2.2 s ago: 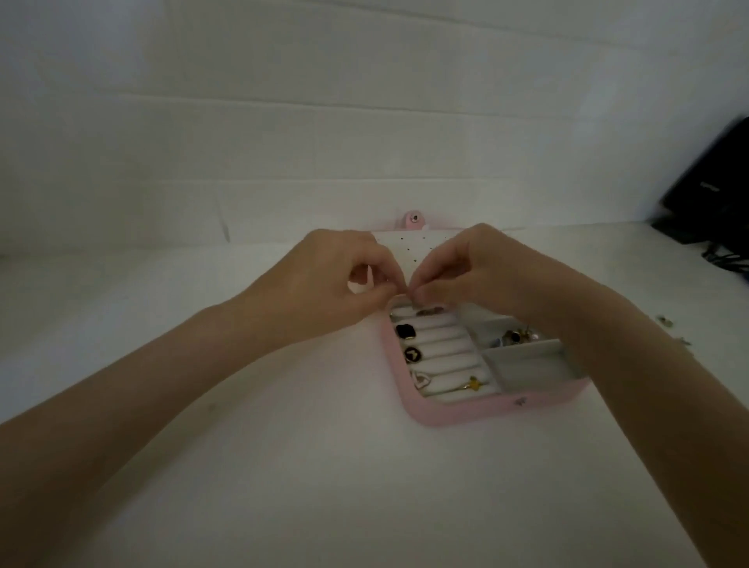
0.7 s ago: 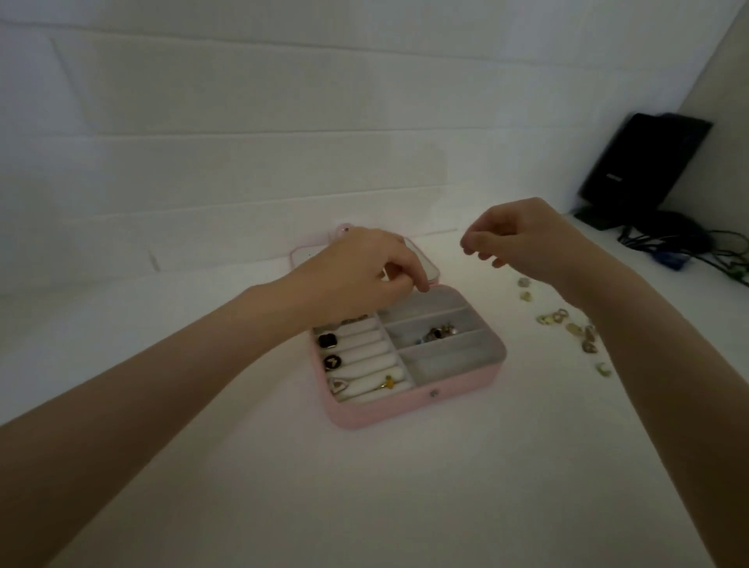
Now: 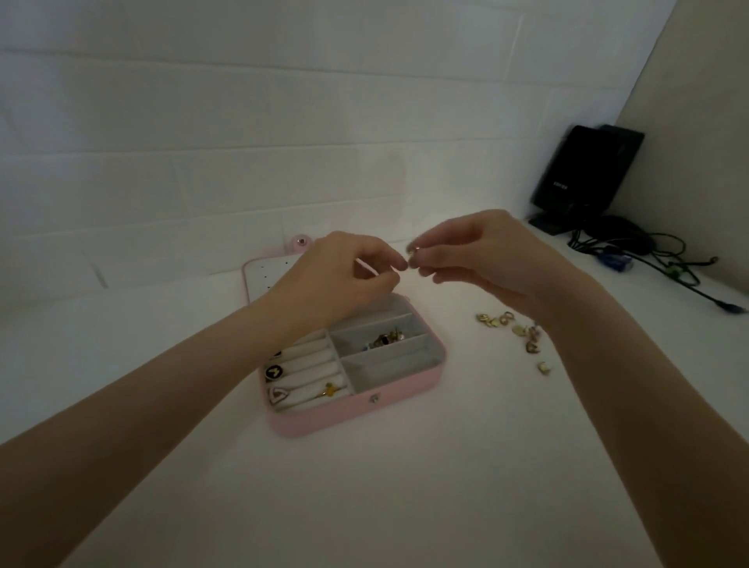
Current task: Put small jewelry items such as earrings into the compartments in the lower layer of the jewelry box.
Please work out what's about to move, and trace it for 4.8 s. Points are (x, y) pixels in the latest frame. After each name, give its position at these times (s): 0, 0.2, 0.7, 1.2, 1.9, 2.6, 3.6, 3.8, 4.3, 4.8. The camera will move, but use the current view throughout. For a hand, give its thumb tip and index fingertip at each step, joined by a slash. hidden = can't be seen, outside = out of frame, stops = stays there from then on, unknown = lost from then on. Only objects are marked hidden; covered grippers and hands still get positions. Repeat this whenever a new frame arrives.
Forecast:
square sparkly earring: (412, 251) (363, 261) (338, 267) (351, 254) (318, 316) (307, 350) (301, 398) (315, 369) (328, 381) (320, 387)
left hand: (395, 273)/(411, 270) (371, 274)/(375, 259) (337, 274)/(342, 271) (354, 264)/(360, 276) (320, 324)/(323, 318) (307, 346)/(311, 342) (298, 389)/(305, 382) (312, 361)/(317, 355) (323, 371)/(329, 368) (310, 386)/(319, 384)
right hand: (416, 260)/(410, 252) (369, 270)/(363, 265) (347, 284)/(335, 264) (361, 257)/(354, 261) (326, 318)/(324, 316) (313, 351)/(314, 339) (296, 397)/(299, 389) (311, 367)/(311, 362) (310, 379)/(317, 372) (310, 380)/(322, 378)

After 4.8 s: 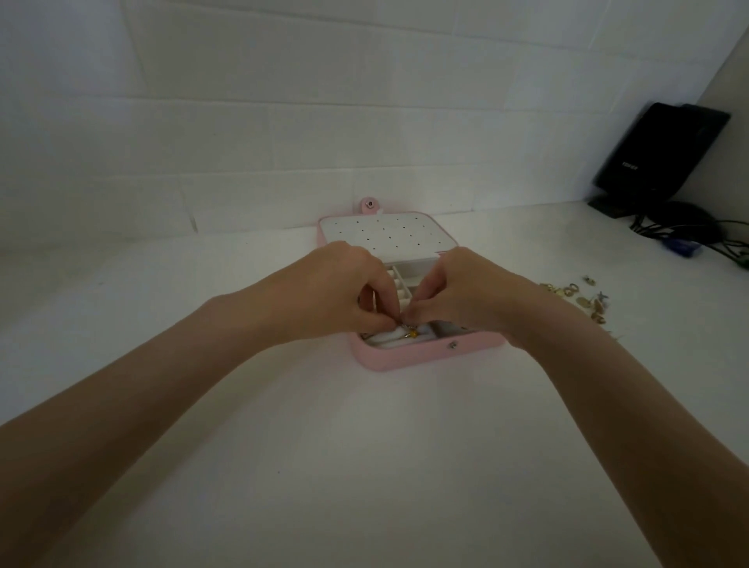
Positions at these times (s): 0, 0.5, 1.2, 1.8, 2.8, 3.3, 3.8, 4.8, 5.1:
square sparkly earring: (547, 287) (547, 287) (547, 287) (547, 287) (547, 287) (547, 287) (547, 287) (547, 287) (534, 274)
left hand: (393, 327)/(402, 326) (395, 326)/(403, 318) (393, 327)/(403, 320) (396, 323)/(411, 322) (400, 318)/(418, 317) (396, 320)/(407, 325) (394, 320)/(405, 322) (510, 266)/(510, 277) (510, 271)/(510, 281)
right hand: (393, 322)/(405, 321) (393, 319)/(400, 322) (392, 322)/(397, 320) (417, 289)/(425, 300) (392, 311)/(401, 320) (414, 275)/(419, 301) (393, 337)/(401, 329) (578, 259)/(563, 260) (551, 289)/(539, 287)

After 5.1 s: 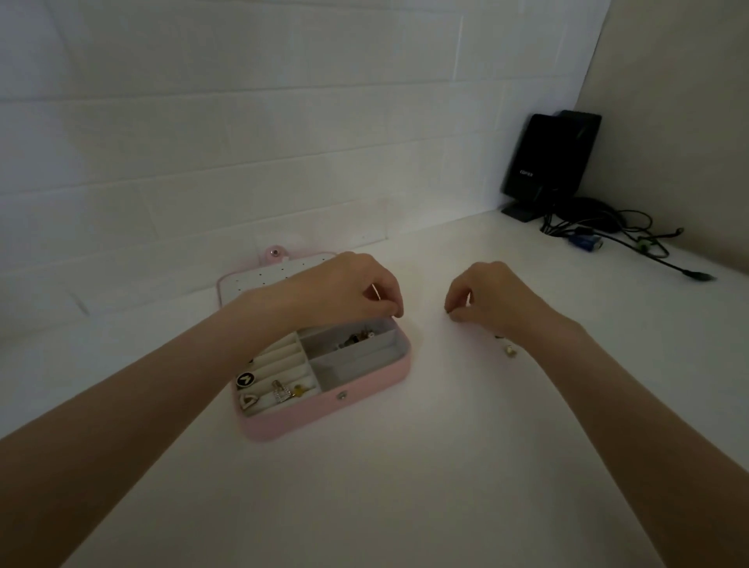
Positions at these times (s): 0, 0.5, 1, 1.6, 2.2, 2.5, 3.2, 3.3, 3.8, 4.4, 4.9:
square sparkly earring: (281, 391) (281, 391) (281, 391) (281, 391) (285, 393) (271, 366) (286, 377) stops
square sparkly earring: (430, 301) (389, 283) (343, 300) (301, 366) (306, 370) (307, 356) (304, 360) stops
left hand: (400, 305)/(404, 314) (385, 286)/(390, 281) (338, 302)/(338, 300) (276, 374)/(277, 368) (285, 386)/(299, 378) (268, 361)/(276, 356) (285, 367)/(295, 368) (287, 366)/(299, 365) (289, 368)/(296, 361) (294, 368)/(302, 365) (292, 364)/(303, 359)
right hand: (455, 310)/(446, 309) (392, 283)/(386, 280) (343, 302)/(336, 295) (292, 372)/(286, 366) (291, 364)/(281, 364) (304, 358)/(297, 358) (299, 355)/(289, 357) (299, 357)/(289, 359) (299, 354)/(288, 358) (305, 357)/(288, 362) (304, 361)/(290, 359)

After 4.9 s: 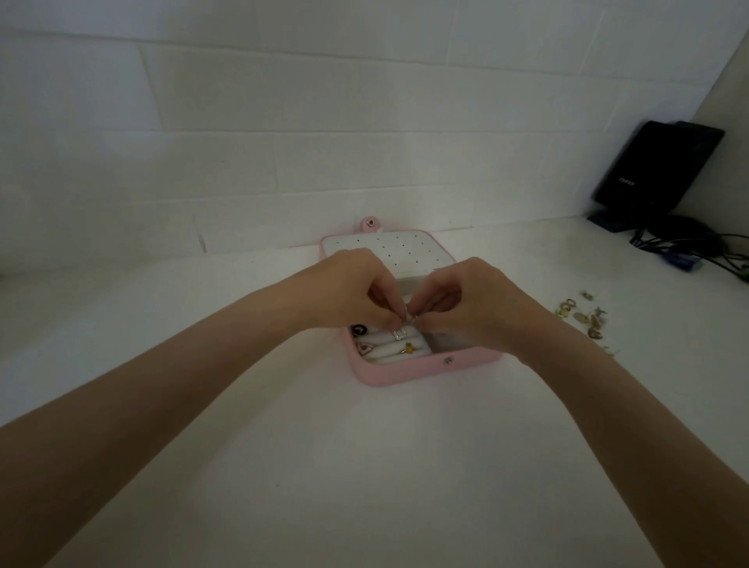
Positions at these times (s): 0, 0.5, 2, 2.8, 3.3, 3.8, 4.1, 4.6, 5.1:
left hand: (402, 323)/(413, 321) (402, 328)/(398, 323) (406, 325)/(405, 320) (398, 330)/(408, 326) (400, 332)/(409, 326) (397, 332)/(407, 325) (396, 324)/(410, 327) (397, 331)/(408, 328) (405, 334)/(403, 331)
right hand: (412, 323)/(407, 317) (405, 315)/(403, 310) (414, 315)/(408, 309) (406, 315)/(395, 291) (411, 332)/(397, 310) (408, 332)/(399, 310) (413, 332)/(398, 310) (412, 326)/(398, 312) (414, 332)/(398, 316)

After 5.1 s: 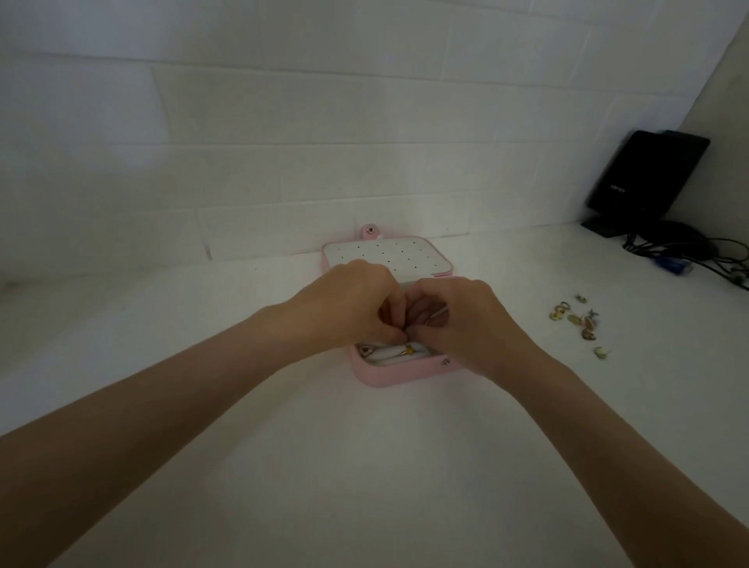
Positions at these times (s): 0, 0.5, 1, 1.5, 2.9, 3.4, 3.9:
gold hoop earring: (556, 315) (556, 315) (556, 315) (556, 315) (426, 273) (395, 319) (393, 323)
left hand: (404, 337)/(402, 333) (383, 324)/(392, 313) (394, 269)/(408, 273) (522, 296)/(533, 305) (422, 273)/(427, 278) (372, 316)/(384, 315) (373, 323)/(384, 321)
right hand: (413, 335)/(397, 319) (414, 326)/(400, 310) (439, 279)/(430, 276) (573, 304)/(562, 293) (430, 286)/(427, 263) (397, 329)/(391, 321) (397, 331)/(392, 324)

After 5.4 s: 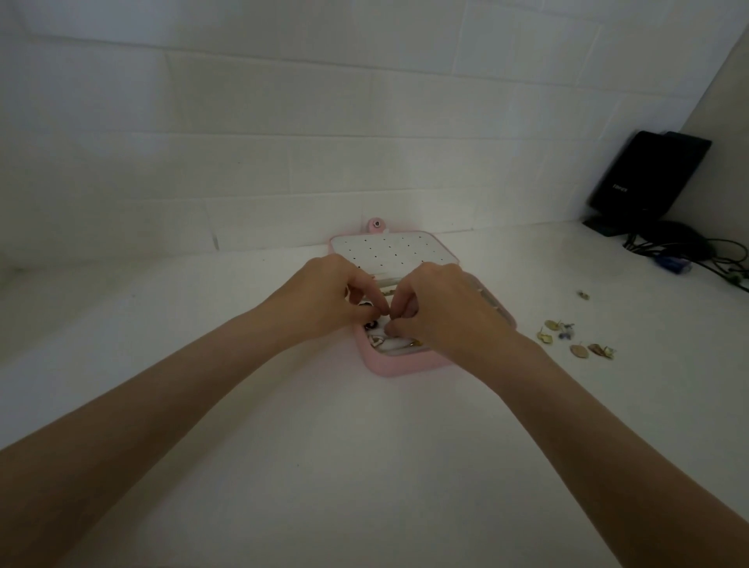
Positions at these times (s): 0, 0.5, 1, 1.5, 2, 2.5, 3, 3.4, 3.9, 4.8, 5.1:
black clover earring: (544, 337) (544, 337) (544, 337) (548, 342) (536, 268) (443, 253) (393, 295) (388, 286) (385, 298) (398, 301) (393, 306)
left hand: (379, 313)/(392, 314) (403, 323)/(405, 320) (455, 293)/(460, 302) (509, 300)/(521, 310) (529, 276)/(536, 284) (441, 263)/(442, 269) (361, 281)/(374, 280) (355, 280)/(368, 280) (375, 291)/(376, 284) (375, 285)/(389, 280) (377, 300)/(389, 295)
right hand: (381, 320)/(384, 311) (427, 282)/(418, 286) (520, 277)/(512, 277) (545, 339)/(537, 336) (531, 267)/(524, 258) (444, 253)/(439, 243) (389, 288)/(387, 287) (384, 280)/(381, 281) (383, 298)/(381, 297) (396, 300)/(396, 300) (388, 303)/(388, 301)

